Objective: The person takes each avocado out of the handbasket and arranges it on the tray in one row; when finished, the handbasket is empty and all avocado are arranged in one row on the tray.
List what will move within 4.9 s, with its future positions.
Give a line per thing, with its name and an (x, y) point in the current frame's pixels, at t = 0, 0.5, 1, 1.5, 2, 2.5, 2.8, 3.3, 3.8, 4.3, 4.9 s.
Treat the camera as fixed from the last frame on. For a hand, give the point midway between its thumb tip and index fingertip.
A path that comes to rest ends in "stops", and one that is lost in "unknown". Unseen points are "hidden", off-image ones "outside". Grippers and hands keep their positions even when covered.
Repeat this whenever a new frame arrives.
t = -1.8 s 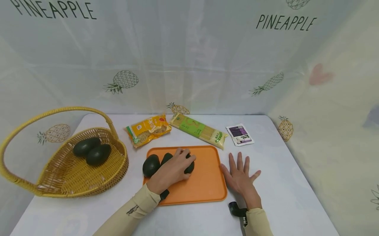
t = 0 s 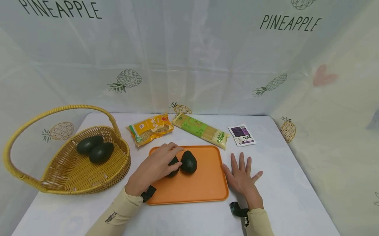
left hand: (183, 160) (166, 159) (146, 156) (135, 158) (114, 155) (108, 158) (101, 160) (100, 160) (103, 163) (104, 166) (104, 167)

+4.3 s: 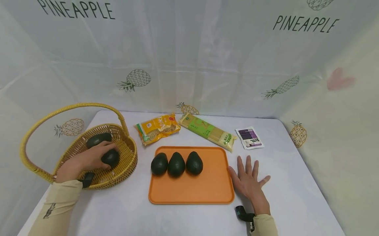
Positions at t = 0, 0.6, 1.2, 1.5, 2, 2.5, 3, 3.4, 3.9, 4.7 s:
dark green avocado: (110, 157) (110, 157) (110, 154) (115, 153) (122, 154) (134, 154) (152, 153) (161, 152) (170, 155) (180, 155)
left hand: (111, 163) (112, 164) (113, 160) (118, 160) (125, 161) (136, 162) (153, 161) (163, 161) (172, 163) (183, 163)

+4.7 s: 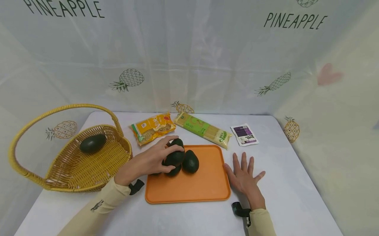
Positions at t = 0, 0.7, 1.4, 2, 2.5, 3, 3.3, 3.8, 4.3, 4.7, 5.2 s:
dark green avocado: (175, 153) (182, 152) (191, 153) (200, 155) (208, 159) (209, 161) stops
left hand: (178, 162) (186, 160) (197, 161) (206, 162) (213, 166) (214, 169) stops

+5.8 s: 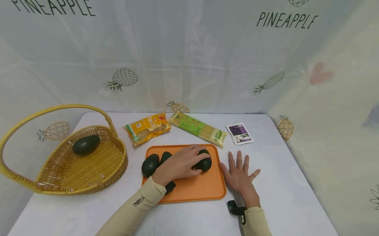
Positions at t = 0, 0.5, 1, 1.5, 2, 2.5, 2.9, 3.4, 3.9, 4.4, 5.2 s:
left hand: (207, 166) (198, 165) (187, 163) (170, 157) (151, 157) (130, 155) (115, 154) (102, 148) (93, 148) (89, 150) (90, 157)

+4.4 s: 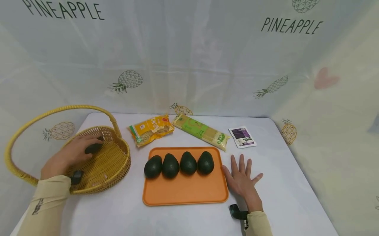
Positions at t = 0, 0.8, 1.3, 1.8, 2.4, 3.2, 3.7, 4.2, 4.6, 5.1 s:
dark green avocado: (92, 146) (92, 152) (96, 154) (95, 153) (105, 152) (119, 154) (128, 154) (138, 154) (146, 155) (158, 156)
left hand: (94, 150) (94, 157) (98, 159) (99, 158) (109, 160) (122, 163) (132, 163) (142, 164) (149, 164) (161, 166)

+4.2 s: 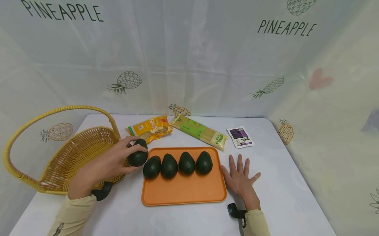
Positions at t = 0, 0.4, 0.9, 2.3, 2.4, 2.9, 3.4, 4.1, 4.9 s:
dark green avocado: (137, 153) (145, 154) (156, 155) (189, 155) (191, 154) (205, 154) (219, 158) (222, 159) (222, 161)
left hand: (140, 164) (148, 164) (159, 166) (193, 164) (196, 163) (211, 163) (224, 166) (228, 168) (230, 167)

